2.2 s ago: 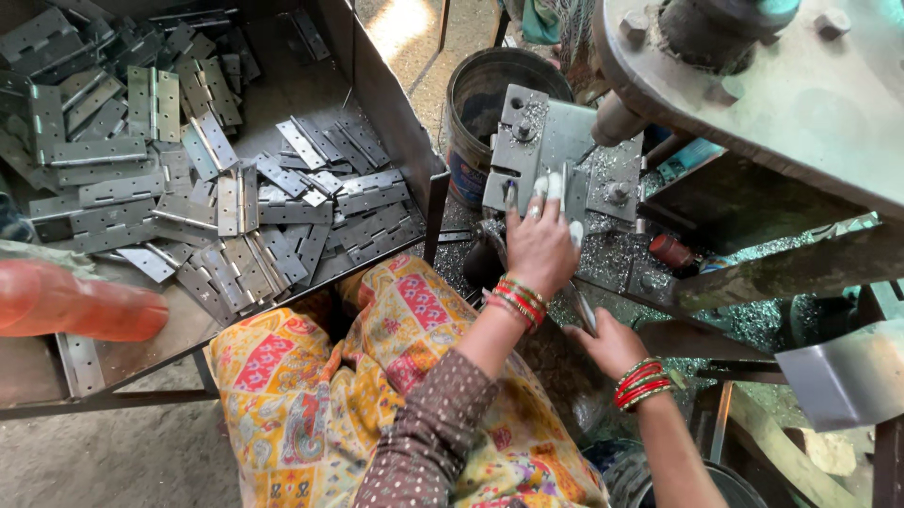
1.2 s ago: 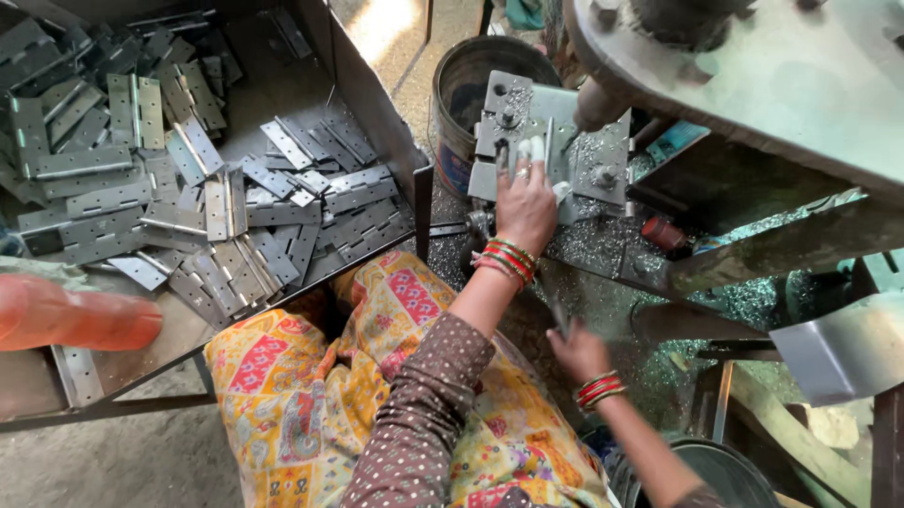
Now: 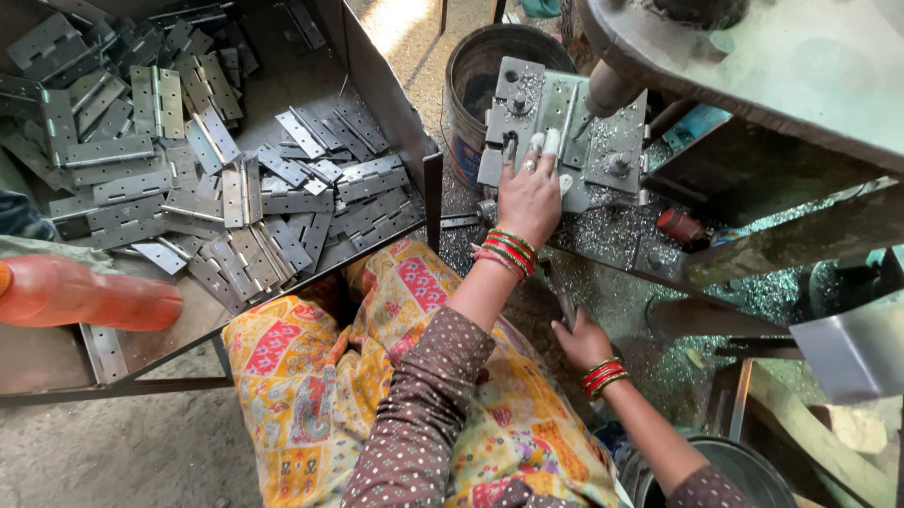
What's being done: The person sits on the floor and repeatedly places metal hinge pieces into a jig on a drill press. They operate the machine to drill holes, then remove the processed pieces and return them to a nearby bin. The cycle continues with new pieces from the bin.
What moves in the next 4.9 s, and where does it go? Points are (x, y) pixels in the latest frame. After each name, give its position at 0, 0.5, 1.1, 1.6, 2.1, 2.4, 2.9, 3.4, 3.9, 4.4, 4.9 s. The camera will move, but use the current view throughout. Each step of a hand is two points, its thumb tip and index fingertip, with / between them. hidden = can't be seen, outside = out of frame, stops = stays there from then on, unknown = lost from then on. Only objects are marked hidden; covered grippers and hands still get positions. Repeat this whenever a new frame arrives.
steel hinge: (242, 195) (242, 195) (242, 195) (237, 195) (272, 240) (307, 219) (293, 262) (310, 267) (553, 191) (552, 176) (552, 176)
metal drill press lever: (568, 309) (574, 318) (583, 298) (580, 297) (588, 292) (586, 294) (587, 295) (575, 297) (572, 291) (595, 294) (585, 310)
left hand: (553, 189)/(550, 173) (560, 181)/(561, 175) (283, 223)/(255, 204) (233, 224)/(228, 216) (266, 232)/(263, 224) (318, 227)/(292, 206) (292, 256)/(296, 246) (305, 264)/(306, 257) (552, 241)/(561, 217) (533, 289)/(523, 239) (509, 390)/(556, 300)
right hand: (551, 324)/(572, 320) (561, 331)/(581, 321) (571, 321)/(600, 319) (573, 317)/(595, 320) (574, 309)/(601, 315) (571, 309)/(598, 317) (571, 311)/(598, 313) (560, 311)/(587, 311) (558, 310)/(585, 309) (563, 313)/(580, 278) (581, 346)/(598, 313)

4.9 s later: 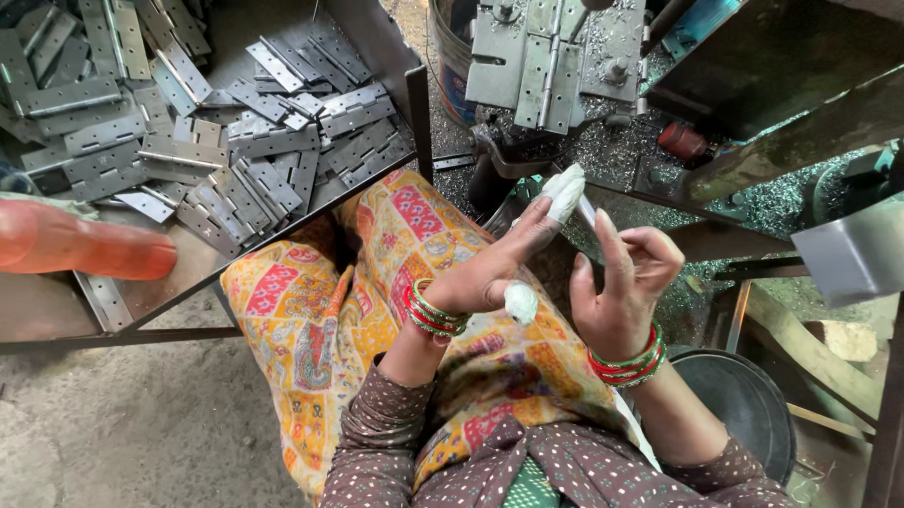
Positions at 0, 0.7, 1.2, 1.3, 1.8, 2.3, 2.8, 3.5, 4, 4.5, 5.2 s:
steel hinge: (548, 85) (548, 85) (555, 81) (555, 82) (558, 70) (554, 77) (556, 39) (562, 17) (560, 6) (554, 18) (539, 113)
metal drill press lever: (586, 212) (586, 212) (578, 201) (579, 206) (567, 237) (571, 230) (569, 227) (578, 215) stops
left hand: (512, 300)/(560, 212) (552, 300)/(554, 190) (549, 146)/(543, 118) (545, 129)/(542, 112) (546, 127)/(540, 113) (544, 126)/(535, 103) (542, 106)/(534, 96) (545, 88)/(540, 84) (541, 74)/(539, 72) (537, 94)/(536, 98) (547, 101)/(523, 88)
right hand: (586, 258)/(604, 218) (602, 234)/(633, 179) (565, 230)/(596, 218) (568, 228)/(598, 218) (555, 250)/(577, 241) (557, 249)/(581, 243) (554, 242)/(580, 233) (566, 238)/(591, 233) stops

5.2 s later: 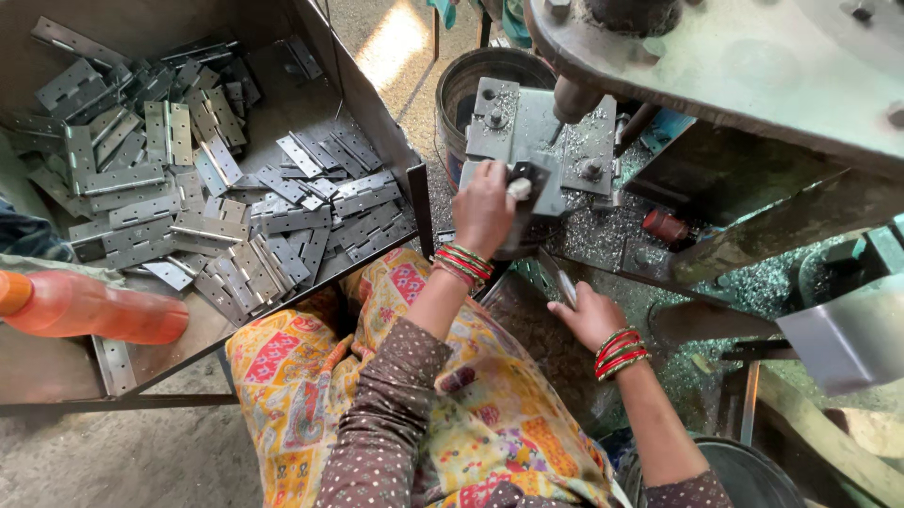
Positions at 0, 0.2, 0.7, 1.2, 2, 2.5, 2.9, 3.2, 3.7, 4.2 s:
steel hinge: (520, 202) (494, 152) (510, 174) (539, 164) (541, 149) (538, 138) (544, 132) (546, 124) (527, 109) (527, 109)
metal drill press lever: (565, 288) (566, 291) (567, 290) (561, 311) (571, 300) (567, 292) (559, 311) (568, 302) (578, 292) (578, 296)
left hand: (527, 191)/(506, 181) (510, 175)/(503, 154) (531, 204)/(495, 174) (535, 199)/(526, 181) (532, 192)/(528, 181) (535, 185)/(531, 171) (533, 190)/(530, 176) (537, 177)/(534, 172) (442, 230)/(430, 212) (282, 234)/(279, 217)
right hand: (551, 309)/(580, 306) (551, 308)/(581, 305) (551, 306)/(581, 305) (550, 320)/(571, 317) (558, 314)/(586, 313) (557, 310)/(585, 307) (547, 322)/(566, 320) (557, 319)/(583, 317) (567, 312)/(590, 319) (564, 306)/(581, 297)

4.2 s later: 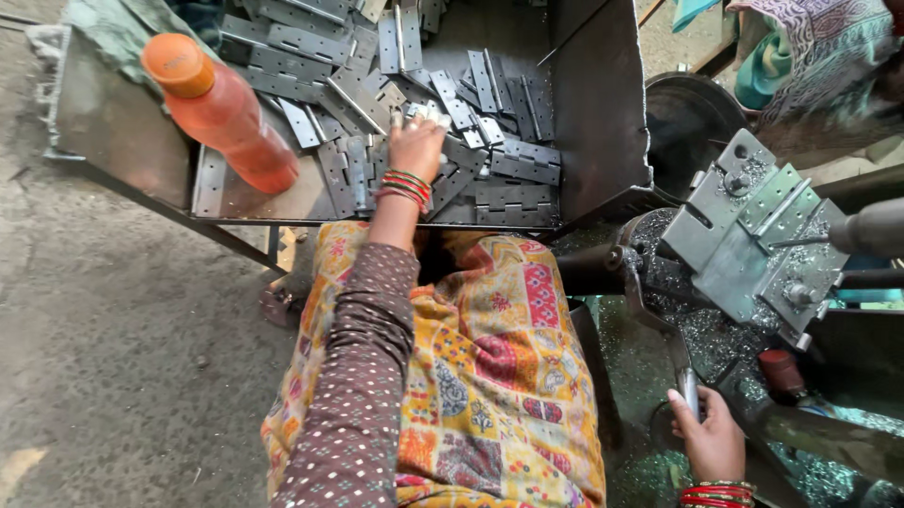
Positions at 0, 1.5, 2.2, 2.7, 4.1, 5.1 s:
steel hinge: (449, 145) (702, 269) (744, 255) (749, 253) (758, 228) (775, 209)
metal drill press lever: (688, 389) (674, 371) (662, 372) (646, 362) (655, 363) (657, 362)
left hand: (437, 149)/(443, 130) (675, 260)/(683, 235) (712, 290)/(717, 269) (714, 290)/(711, 272) (721, 274)/(716, 263) (726, 248)/(724, 241)
right hand: (672, 392)/(685, 389) (658, 376)/(676, 368) (643, 377)/(662, 377) (625, 377)/(642, 391) (629, 380)/(651, 392) (635, 374)/(657, 385)

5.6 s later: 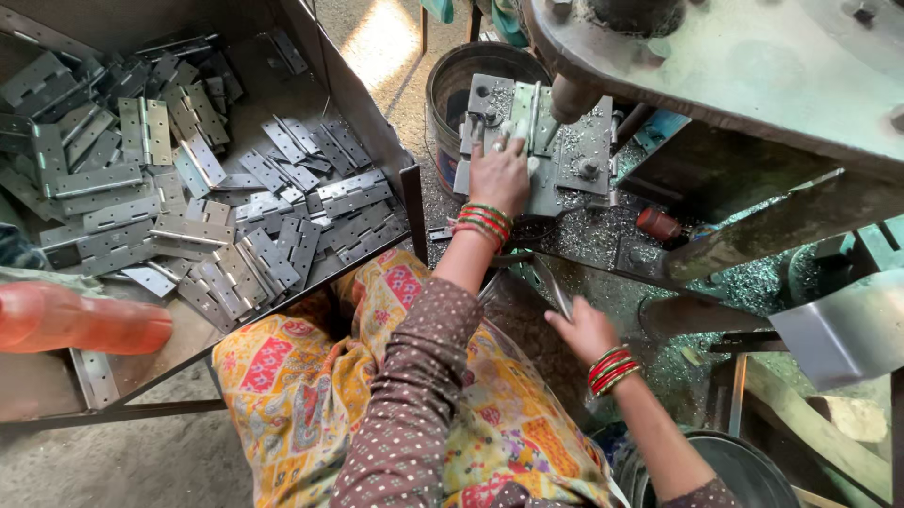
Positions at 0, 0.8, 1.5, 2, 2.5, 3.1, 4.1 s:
steel hinge: (533, 117) (502, 183) (543, 173) (546, 174) (542, 144) (548, 131) (541, 114)
metal drill press lever: (561, 301) (568, 294) (574, 295) (565, 314) (566, 307) (574, 302) (585, 304)
left hand: (520, 161)/(521, 161) (546, 191)/(548, 182) (547, 201)/(532, 179) (536, 212)/(532, 193) (537, 197)/(531, 186) (536, 185)/(533, 175) (285, 279)/(242, 275)
right hand: (551, 314)/(575, 314) (556, 309)/(581, 311) (561, 309)/(587, 309) (549, 325)/(572, 320) (549, 321)/(571, 317) (562, 318)/(589, 317) (568, 328)/(601, 328)

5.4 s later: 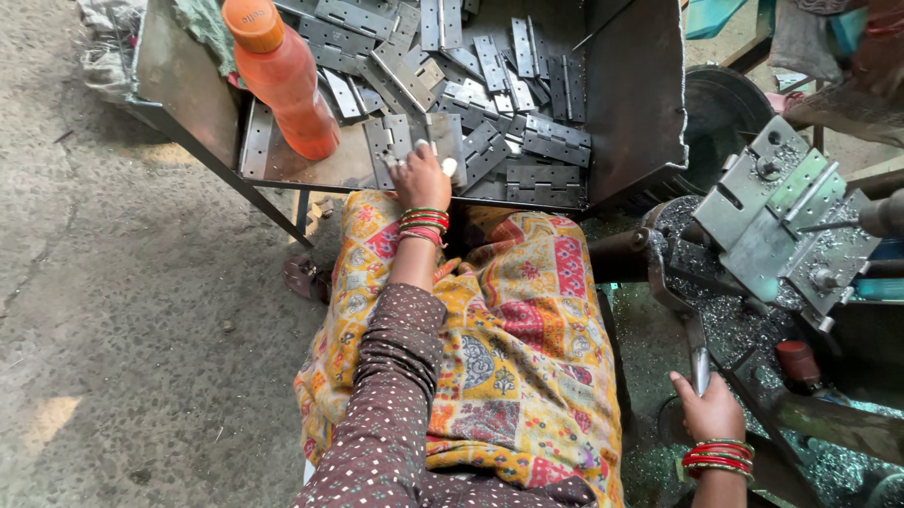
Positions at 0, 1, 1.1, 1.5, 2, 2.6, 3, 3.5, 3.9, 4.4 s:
steel hinge: (420, 147) (439, 148) (444, 149) (567, 175) (724, 227) (735, 223) (734, 220) stops
metal drill press lever: (699, 367) (708, 366) (712, 366) (688, 348) (687, 347) (700, 343) (673, 348) (662, 344) (647, 351) (646, 351)
left hand: (435, 163)/(421, 152) (449, 140)/(450, 118) (443, 139)/(457, 128) (610, 188)/(619, 186) (755, 278)/(763, 261) (764, 267)/(754, 250) (750, 262)/(745, 252) (750, 257)/(749, 244) (750, 252)/(753, 236) (737, 265)/(737, 251)
right hand: (672, 375)/(694, 396) (682, 372)/(701, 386) (685, 370)/(707, 386) (667, 357)/(690, 370) (666, 352)/(694, 361) (676, 352)/(700, 367) (655, 356)/(674, 369) (649, 351)/(668, 363) (638, 351)/(653, 358) (632, 354)/(646, 363)

